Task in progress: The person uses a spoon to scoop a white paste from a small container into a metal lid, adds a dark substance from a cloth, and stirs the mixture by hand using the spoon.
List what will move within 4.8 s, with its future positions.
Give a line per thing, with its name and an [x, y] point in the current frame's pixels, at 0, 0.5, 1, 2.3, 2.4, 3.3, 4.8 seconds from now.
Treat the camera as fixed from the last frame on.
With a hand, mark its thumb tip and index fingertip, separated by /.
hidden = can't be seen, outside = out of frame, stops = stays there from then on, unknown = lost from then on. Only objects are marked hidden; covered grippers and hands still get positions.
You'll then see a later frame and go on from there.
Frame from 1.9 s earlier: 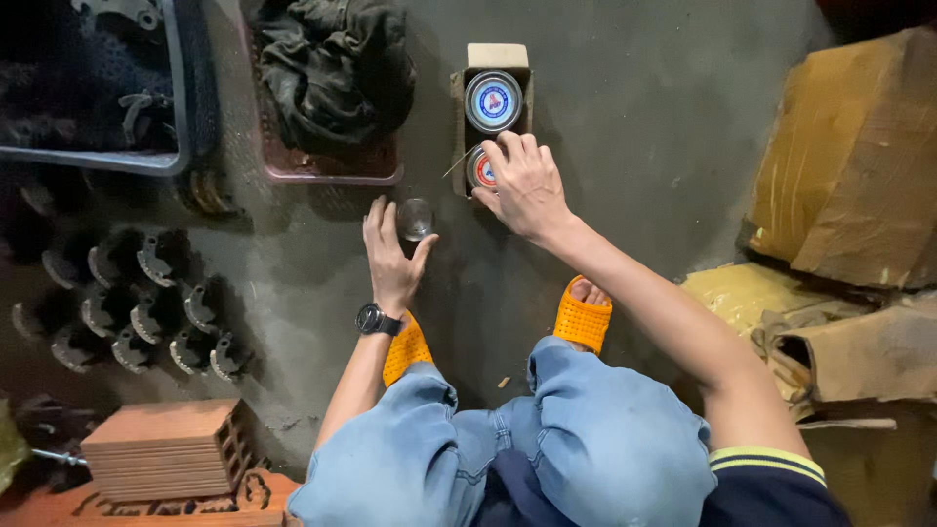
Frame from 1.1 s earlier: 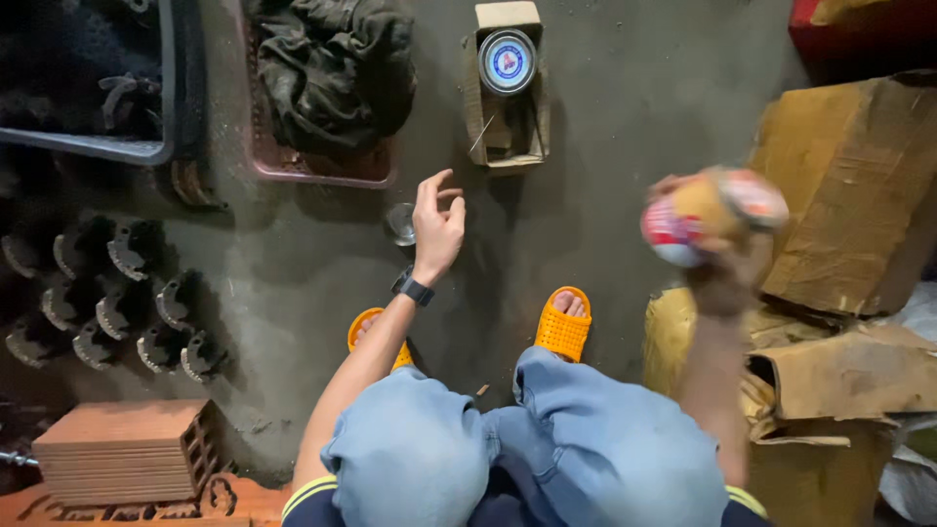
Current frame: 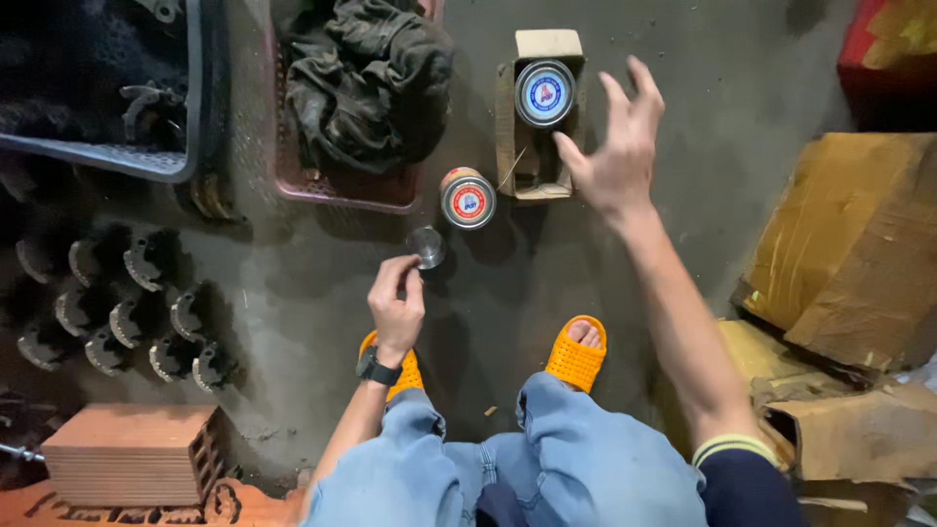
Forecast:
blue-labelled tin can: [545, 95] [579, 88] [686, 235] [438, 295] [438, 291] [307, 265] [307, 265]
tin lid with blue label: [545, 94] [592, 86] [686, 221] [432, 288] [432, 283] [302, 274] [302, 274]
metal spoon: [514, 165] [514, 165] [514, 165] [632, 253] [644, 261] [589, 199] [367, 174]
dark olive cloth rag: [366, 88] [366, 88] [366, 88] [366, 88] [366, 88] [362, 48] [378, 58]
left hand: [411, 270]/[419, 262] [419, 300]/[426, 290] [439, 287]/[448, 277] [471, 330]/[434, 270] [470, 325]/[433, 269] [393, 80]/[391, 73] [361, 116]/[362, 106]
right hand: [559, 132]/[605, 77] [568, 122]/[616, 61] [642, 231]/[725, 214] [656, 250]/[657, 263] [665, 240]/[672, 230] [608, 199]/[591, 209] [385, 182]/[384, 191]

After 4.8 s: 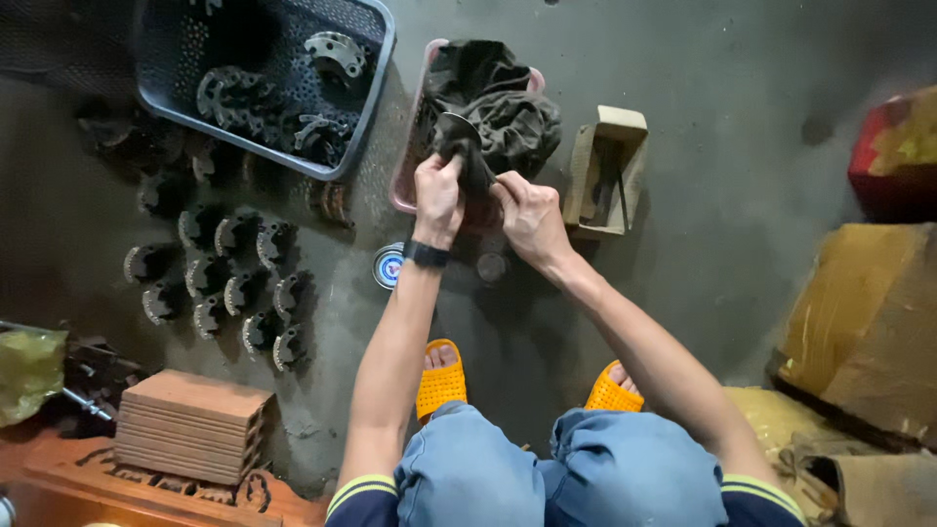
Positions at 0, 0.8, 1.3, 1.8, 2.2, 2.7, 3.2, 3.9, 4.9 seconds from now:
orange-labelled tin can: [534, 230] [534, 230] [534, 230] [570, 286] [573, 297] [572, 299] [555, 358] [530, 224] [530, 224]
blue-labelled tin can: [392, 265] [392, 265] [392, 265] [392, 265] [392, 265] [392, 265] [392, 265] [392, 265] [418, 305]
tin lid with red label: [538, 230] [538, 230] [538, 230] [556, 268] [577, 278] [574, 276] [577, 319] [576, 282] [576, 282]
tin lid with blue label: [391, 268] [391, 268] [391, 268] [391, 268] [391, 268] [391, 268] [391, 268] [391, 268] [410, 295]
metal spoon: [486, 173] [532, 201] [713, 262] [698, 272] [744, 275] [656, 302] [653, 320] [617, 286] [498, 257]
dark olive cloth rag: [488, 114] [486, 109] [476, 146] stops
left hand: [465, 154]/[468, 146] [433, 133]/[450, 97] [500, 201]/[505, 155] [582, 313]/[581, 238] [598, 327]/[595, 253] [596, 324]/[590, 257] [568, 378]/[571, 328] [502, 243]/[488, 212] [442, 329]/[410, 267]
right hand: [494, 184]/[491, 192] [544, 218]/[547, 228] [770, 292]/[769, 258] [699, 275]/[695, 261] [683, 268]/[658, 266] [629, 288]/[616, 279] [606, 324]/[593, 306] [596, 292]/[592, 291] [456, 273]/[450, 270]

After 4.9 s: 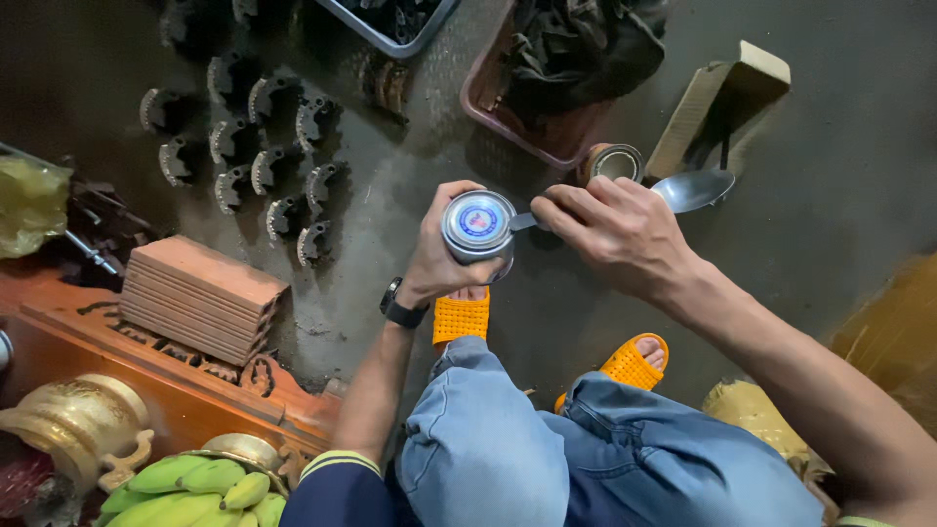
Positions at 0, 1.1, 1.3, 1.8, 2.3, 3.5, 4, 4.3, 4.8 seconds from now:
orange-labelled tin can: [611, 167] [611, 167] [611, 167] [611, 167] [626, 180] [669, 288] [670, 308] [665, 316] [653, 280]
blue-labelled tin can: [480, 234] [509, 255] [508, 259] [427, 159] stops
tin lid with blue label: [477, 221] [512, 240] [531, 203] [464, 215] stops
metal spoon: [622, 205] [607, 247] [625, 231] [513, 239] [727, 332] [795, 382] [761, 365] [763, 359] [732, 287]
left hand: [502, 266]/[481, 187] [522, 291]/[521, 220] [515, 291]/[521, 225] [444, 184]/[417, 126] [628, 161]/[643, 147] [682, 325]/[706, 253] [673, 340]/[712, 272] [663, 341]/[711, 281] [664, 298]/[676, 241]
right hand: [554, 211]/[543, 205] [565, 250]/[544, 243] [587, 216]/[565, 210] [503, 247]/[501, 236] [731, 316]/[706, 319] [799, 426]/[787, 398] [768, 386]/[745, 366] [756, 368]/[736, 358] [731, 278]/[712, 285]

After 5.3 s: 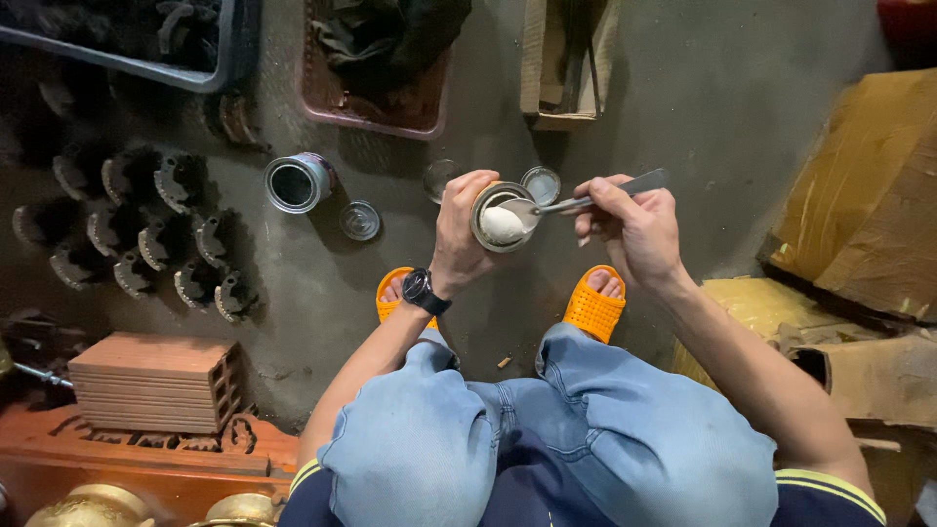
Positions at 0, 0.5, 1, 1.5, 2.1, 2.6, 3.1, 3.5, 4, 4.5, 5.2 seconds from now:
orange-labelled tin can: [504, 217] [498, 198] [498, 161] [488, 132] stops
metal spoon: [578, 202] [604, 199] [619, 182] [641, 172] [513, 186] [449, 190] [447, 196] [449, 196] [438, 159] [434, 182] [434, 182]
thin dark metal blade: [594, 76] [594, 76] [594, 76] [594, 76] [594, 76] [594, 76] [594, 76] [593, 72] [697, 29] [481, 47] [393, 42]
dark olive cloth rag: [392, 40] [392, 40] [392, 40] [392, 40] [392, 40] [392, 40] [392, 40] [392, 40] [392, 40] [392, 40] outside
left hand: [529, 232]/[490, 178] [525, 219]/[483, 160] [508, 189]/[485, 127] [470, 178]/[465, 108] [417, 240]/[409, 222] [444, 199]/[445, 170] [455, 190]/[455, 178] [452, 192]/[452, 185] [441, 169]/[427, 152] outside/[329, 4] outside
right hand: [595, 184]/[581, 192] [641, 181]/[623, 184] [656, 166]/[636, 172] [695, 151]/[671, 165] [514, 176]/[509, 179] [451, 204]/[448, 202] [545, 120]/[538, 129] [598, 107]/[620, 102] [713, 90]/[740, 71] [496, 66]/[490, 68] [407, 54]/[405, 56]

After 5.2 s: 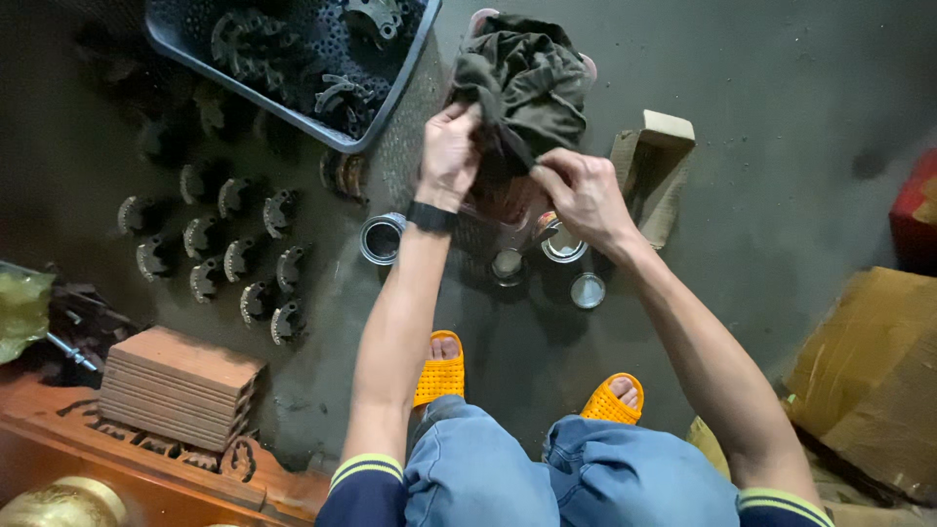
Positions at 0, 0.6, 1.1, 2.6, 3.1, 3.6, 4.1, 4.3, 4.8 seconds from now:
thin dark metal blade: [520, 155] [493, 122] [605, 203] [508, 302] [550, 310] [529, 282] [523, 273] stops
dark olive cloth rag: [520, 91] [518, 89] [523, 124] [493, 177] stops
left hand: [486, 101]/[484, 94] [487, 118]/[488, 109] [470, 94]/[476, 94] [516, 262]/[524, 262] [516, 256]/[522, 258] [520, 258]/[524, 259] [520, 260]/[526, 261] [520, 259]/[527, 260] [517, 265]/[524, 268]
right hand: [535, 170]/[532, 171] [526, 150]/[523, 144] [612, 207]/[606, 211] [521, 306]/[517, 298] [552, 321]/[533, 326] [548, 299]/[534, 278] [529, 287]/[523, 279] stops

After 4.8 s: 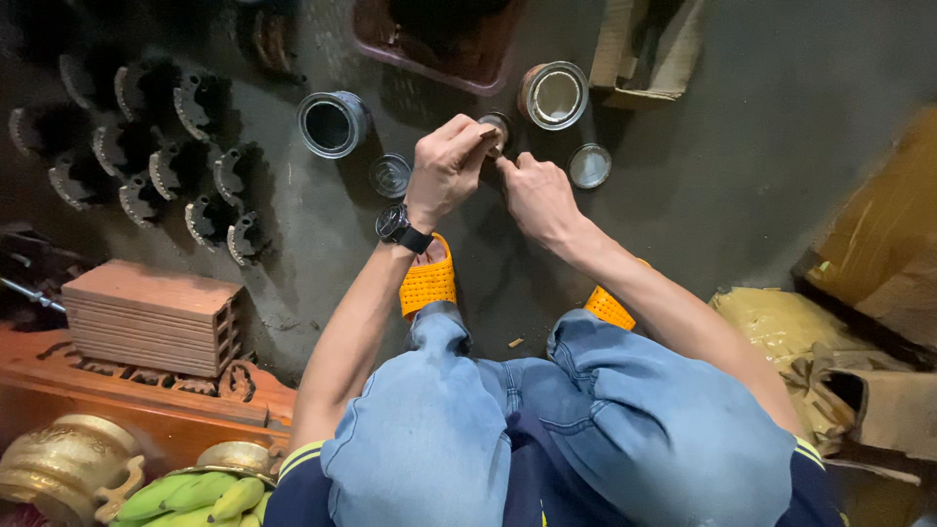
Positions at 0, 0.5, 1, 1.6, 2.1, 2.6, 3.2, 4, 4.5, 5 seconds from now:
metal spoon: [490, 135] [485, 132] [486, 136] [483, 141] [482, 145] [466, 147] [460, 147] [461, 140] stops
left hand: [492, 137]/[500, 140] [486, 133]/[496, 132] [485, 142]/[495, 141] [479, 143]/[487, 143] [477, 149]/[488, 148] [466, 152]/[474, 149] [467, 153]/[475, 148] [464, 136]/[471, 131] [466, 127]/[472, 125] [464, 128]/[472, 128]

